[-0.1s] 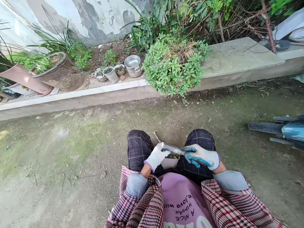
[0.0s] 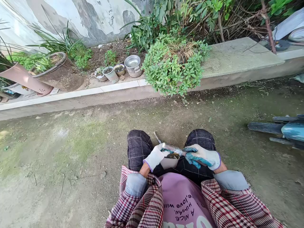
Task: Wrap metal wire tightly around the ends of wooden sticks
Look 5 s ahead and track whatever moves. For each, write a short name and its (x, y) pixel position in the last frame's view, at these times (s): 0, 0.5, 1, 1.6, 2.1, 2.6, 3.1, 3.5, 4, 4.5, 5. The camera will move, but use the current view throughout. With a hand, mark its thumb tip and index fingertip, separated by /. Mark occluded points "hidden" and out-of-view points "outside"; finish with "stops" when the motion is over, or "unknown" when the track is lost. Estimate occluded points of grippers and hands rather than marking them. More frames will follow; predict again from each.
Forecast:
wooden stick with wire coil: (180, 152) (187, 141) (198, 131) (199, 133) (201, 132) (199, 134) (197, 136) (197, 133) (215, 134) (202, 135) (201, 136)
thin metal wire: (176, 151) (175, 141) (179, 135) (182, 137) (185, 146) (184, 143) (186, 145) (184, 142) (185, 138) (183, 141) (184, 146)
short thin wooden stick: (158, 138) (158, 138) (162, 136) (166, 136) (169, 135) (169, 135) (169, 135) (169, 135) (170, 133) (174, 135) (177, 138)
left hand: (173, 151)/(171, 151) (172, 154)/(173, 150) (169, 148)/(170, 143) (172, 149)/(174, 148) (178, 149)/(178, 150) (178, 154)/(179, 150) (180, 158)/(182, 158) (178, 154)/(178, 154) (171, 144)/(170, 141) (173, 147)/(171, 147) (175, 151)/(175, 149)
right hand: (184, 155)/(187, 159) (185, 144)/(188, 143) (194, 135)/(194, 135) (197, 135)/(195, 135) (200, 136)/(198, 136) (197, 137)/(196, 138) (195, 138)/(195, 141) (196, 138)/(194, 139) (213, 143)/(209, 145) (202, 140)/(197, 142) (200, 142)/(197, 142)

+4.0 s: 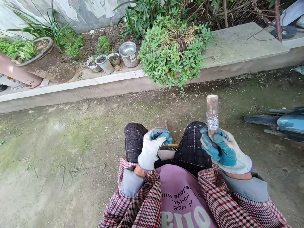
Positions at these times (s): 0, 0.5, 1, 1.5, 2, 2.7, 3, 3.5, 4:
wooden stick with wire coil: (213, 125) (200, 127) (198, 127) (199, 125) (203, 122) (224, 115) (226, 120) (219, 122) (225, 126)
thin metal wire: (182, 130) (180, 133) (181, 138) (182, 137) (184, 136) (185, 141) (181, 140) (179, 144) (177, 151)
short thin wooden stick: (167, 125) (171, 127) (173, 129) stops
left hand: (168, 136)/(167, 134) (170, 139)/(168, 139) (172, 144)/(171, 141) (172, 145)/(174, 141) (173, 147)/(176, 142) (174, 147)/(176, 141) (176, 144)/(174, 140) (178, 148)/(173, 146) (174, 147)/(170, 146)
right hand: (211, 134)/(206, 137) (199, 132)/(195, 134) (197, 133)/(194, 134) (198, 131)/(194, 131) (201, 128)/(197, 129) (196, 138)/(189, 130) (184, 141)/(185, 137) (179, 139)/(182, 139) (175, 145)/(178, 147)

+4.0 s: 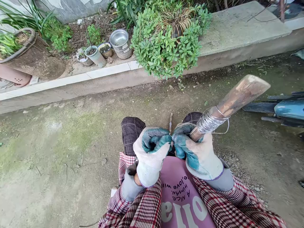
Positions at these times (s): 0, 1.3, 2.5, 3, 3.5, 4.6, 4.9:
wooden stick with wire coil: (221, 111) (186, 109) (170, 151) (181, 117) hidden (187, 106) (189, 105)
thin metal wire: (172, 141) (173, 131) (167, 143) (172, 124) (173, 133) (178, 118) (175, 121)
left hand: (169, 137)/(165, 136) (166, 140)/(169, 132) (164, 129)/(166, 128) (169, 132)/(170, 132) (169, 133)/(170, 134) (174, 127)/(176, 124) (170, 130)/(170, 127)
right hand: (170, 135)/(174, 137) (175, 121)/(179, 121) (181, 153)/(179, 149) (179, 120)/(181, 122) unknown

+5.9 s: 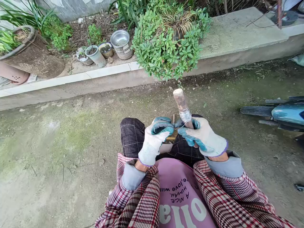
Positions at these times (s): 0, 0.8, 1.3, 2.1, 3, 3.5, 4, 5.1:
wooden stick with wire coil: (186, 117) (178, 118) (189, 121) (198, 119) (197, 120) (189, 121) (190, 117) (176, 123)
thin metal wire: (176, 127) (170, 127) (172, 124) (175, 125) (175, 127) (171, 130) stops
left hand: (172, 128)/(170, 127) (166, 122)/(162, 123) (159, 122)/(156, 120) (159, 130)/(158, 124) (159, 129)/(158, 136) (158, 127)/(162, 125) (158, 130)/(159, 133) (169, 135)/(170, 136)
right hand: (175, 132)/(180, 130) (169, 128)/(176, 131) (178, 135)/(179, 134) (183, 130)/(185, 130) (182, 131)/(186, 130) (180, 130)/(183, 127) (183, 125)/(185, 122) (177, 128)/(177, 131)

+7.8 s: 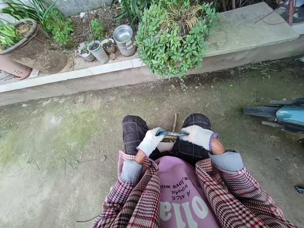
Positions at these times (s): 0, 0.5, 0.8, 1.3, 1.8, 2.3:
wooden stick with wire coil: (177, 134) (176, 137) (177, 138) (176, 139) (177, 129) (178, 120)
thin metal wire: (172, 134) (172, 138) (172, 138) (172, 139) (173, 136) (171, 126)
right hand: (182, 137)/(184, 139) (178, 143)/(181, 143) (181, 140)/(182, 141) (179, 144)/(180, 143) unknown

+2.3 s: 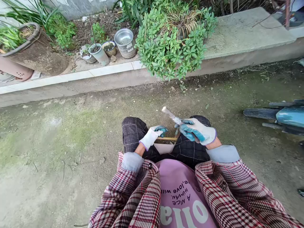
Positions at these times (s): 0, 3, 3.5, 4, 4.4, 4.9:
wooden stick with wire coil: (179, 122) hidden (168, 114) (171, 113) (171, 115) (172, 108)
thin metal wire: (171, 128) (168, 117) (166, 113) (167, 113) (167, 115) (167, 111)
short thin wooden stick: (177, 130) (156, 122) (157, 121) hidden hidden hidden
left hand: (165, 131)/(167, 131) (161, 116)/(162, 117) (160, 116)/(162, 116) (163, 119)/(167, 118) (163, 116)/(167, 112) (162, 116)/(163, 115)

